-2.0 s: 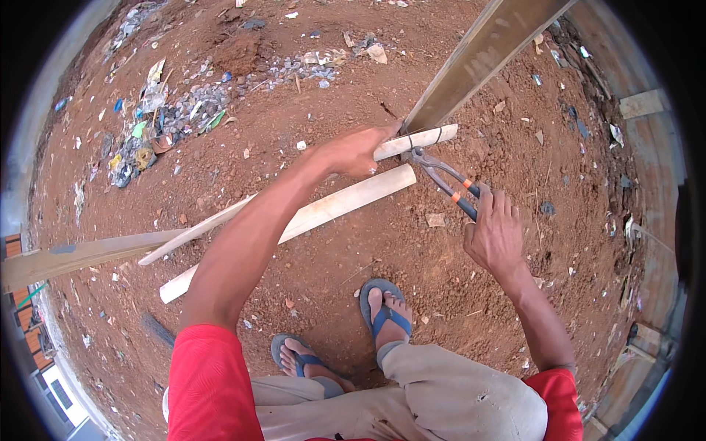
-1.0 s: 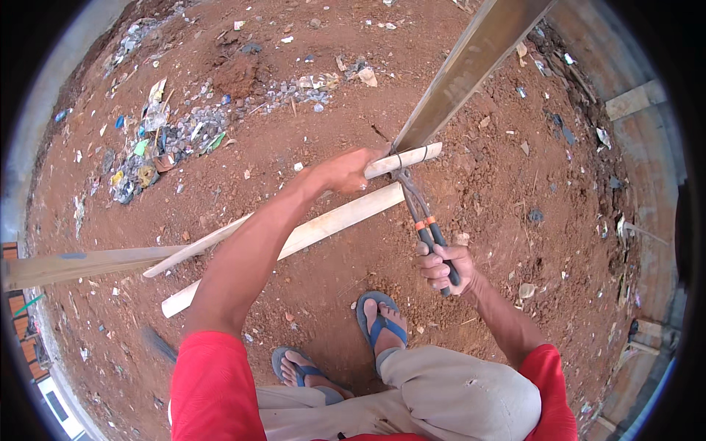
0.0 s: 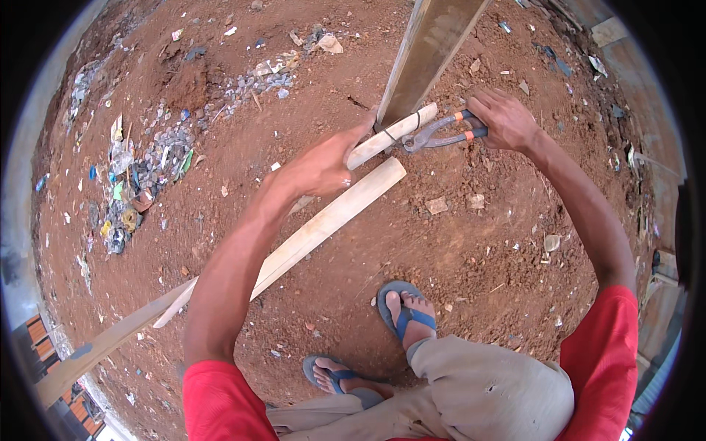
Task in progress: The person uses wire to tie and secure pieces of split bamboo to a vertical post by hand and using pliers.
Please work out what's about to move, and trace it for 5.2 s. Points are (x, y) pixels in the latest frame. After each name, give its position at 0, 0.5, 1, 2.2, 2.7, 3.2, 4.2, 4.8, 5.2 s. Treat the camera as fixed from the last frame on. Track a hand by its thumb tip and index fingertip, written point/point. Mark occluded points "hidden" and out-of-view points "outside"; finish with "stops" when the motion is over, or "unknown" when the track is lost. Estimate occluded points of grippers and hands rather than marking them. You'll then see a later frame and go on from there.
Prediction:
pliers with black and orange handles: (443, 131) (442, 174) (433, 201) (438, 187) (445, 145) (444, 130) (446, 170) (449, 127) (446, 154)
right hand: (477, 120)/(478, 111) (473, 200)/(472, 197) (440, 249)/(438, 204) (466, 240)/(463, 210) (481, 149)/(486, 138) (476, 125)/(474, 114) (484, 215)/(485, 166) (484, 120)/(484, 108) (476, 185)/(476, 173)

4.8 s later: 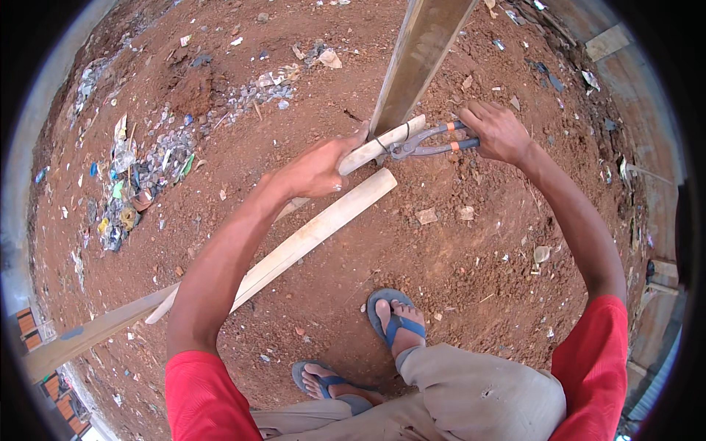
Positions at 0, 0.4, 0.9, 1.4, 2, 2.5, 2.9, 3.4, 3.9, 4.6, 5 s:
pliers with black and orange handles: (437, 139) (434, 162) (408, 200) (422, 191) (432, 180) (441, 179) (439, 170) (444, 160) (440, 154) (445, 182) (444, 164)
left hand: (343, 183)/(367, 137) (344, 179)/(366, 126) (359, 182)/(356, 122) (419, 158)/(419, 172) (429, 148)/(420, 167) (434, 151)/(429, 164) (434, 146)/(435, 153) (429, 134)/(436, 146) (427, 131)/(429, 142) (424, 139)/(435, 159) (426, 131)/(438, 152)
right hand: (470, 132)/(470, 121) (462, 194)/(463, 182) (415, 245)/(414, 243) (429, 234)/(415, 223) (456, 222)/(424, 219) (458, 217)/(440, 210) (459, 217)/(470, 172) (475, 182)/(476, 152) (479, 174)/(472, 145) (464, 228)/(447, 214) (474, 200)/(476, 167)

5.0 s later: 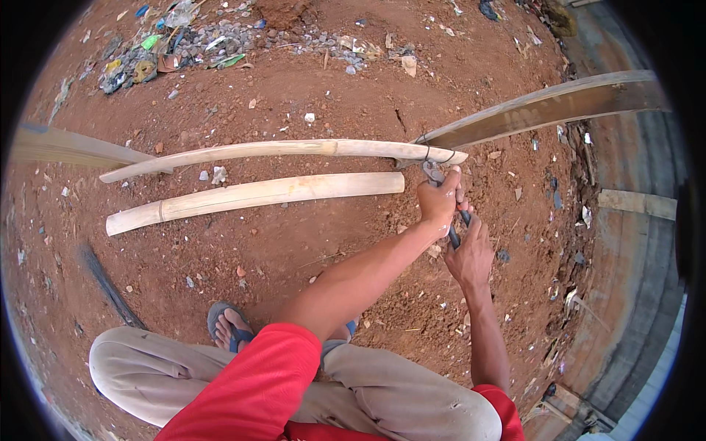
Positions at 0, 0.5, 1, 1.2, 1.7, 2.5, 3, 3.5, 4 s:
pliers with black and orange handles: (448, 202) (448, 197) (439, 211) (440, 215) (434, 217) (407, 231) (287, 252) stops
bundle of dark tie wire: (110, 289) (110, 289) (110, 289) (110, 289) (110, 289) (110, 289) (110, 289) (110, 289) (117, 310)
left hand: (459, 169)/(457, 189) (457, 167)/(456, 186) (455, 177)/(451, 195) (457, 179)/(453, 194) (455, 179)/(449, 197) (413, 238)/(390, 231) (145, 263)/(138, 249) (175, 338)/(148, 338) (164, 333)/(156, 331)
right hand: (456, 242)/(473, 219) (462, 240)/(471, 216) (450, 264)/(428, 249) (444, 258)/(443, 243) (424, 252)/(417, 252) (385, 274)/(386, 273) (340, 262)/(346, 231) (356, 214)/(337, 170) (317, 175)/(270, 135)

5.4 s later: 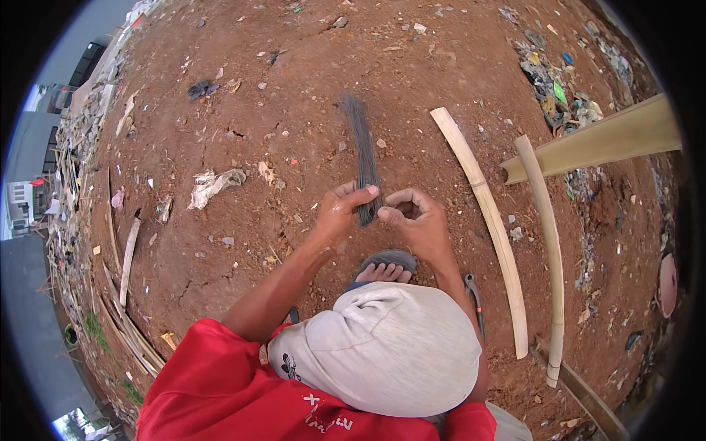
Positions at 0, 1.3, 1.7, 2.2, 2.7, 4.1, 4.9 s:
bundle of dark tie wire: (364, 158) (361, 165) (350, 171) (352, 181) (366, 159) (333, 95) (203, 61)
left hand: (372, 187)/(374, 192) (366, 193)/(369, 196) (371, 195)/(371, 201) (383, 204)/(383, 208) (400, 207)/(395, 200) (389, 88)/(386, 91) (277, 101)/(268, 103)
right hand: (384, 211)/(386, 202) (379, 227)/(383, 221) (389, 236)/(397, 237) (404, 251)/(407, 250) (396, 224)/(406, 228) (573, 153)/(546, 170) unknown

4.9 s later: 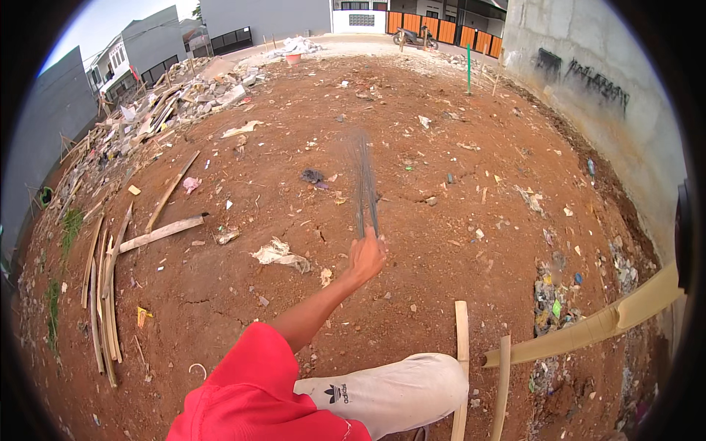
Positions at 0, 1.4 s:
bundle of dark tie wire: (366, 190) (403, 304)
left hand: (379, 244)/(373, 241) (555, 366)/(549, 362)

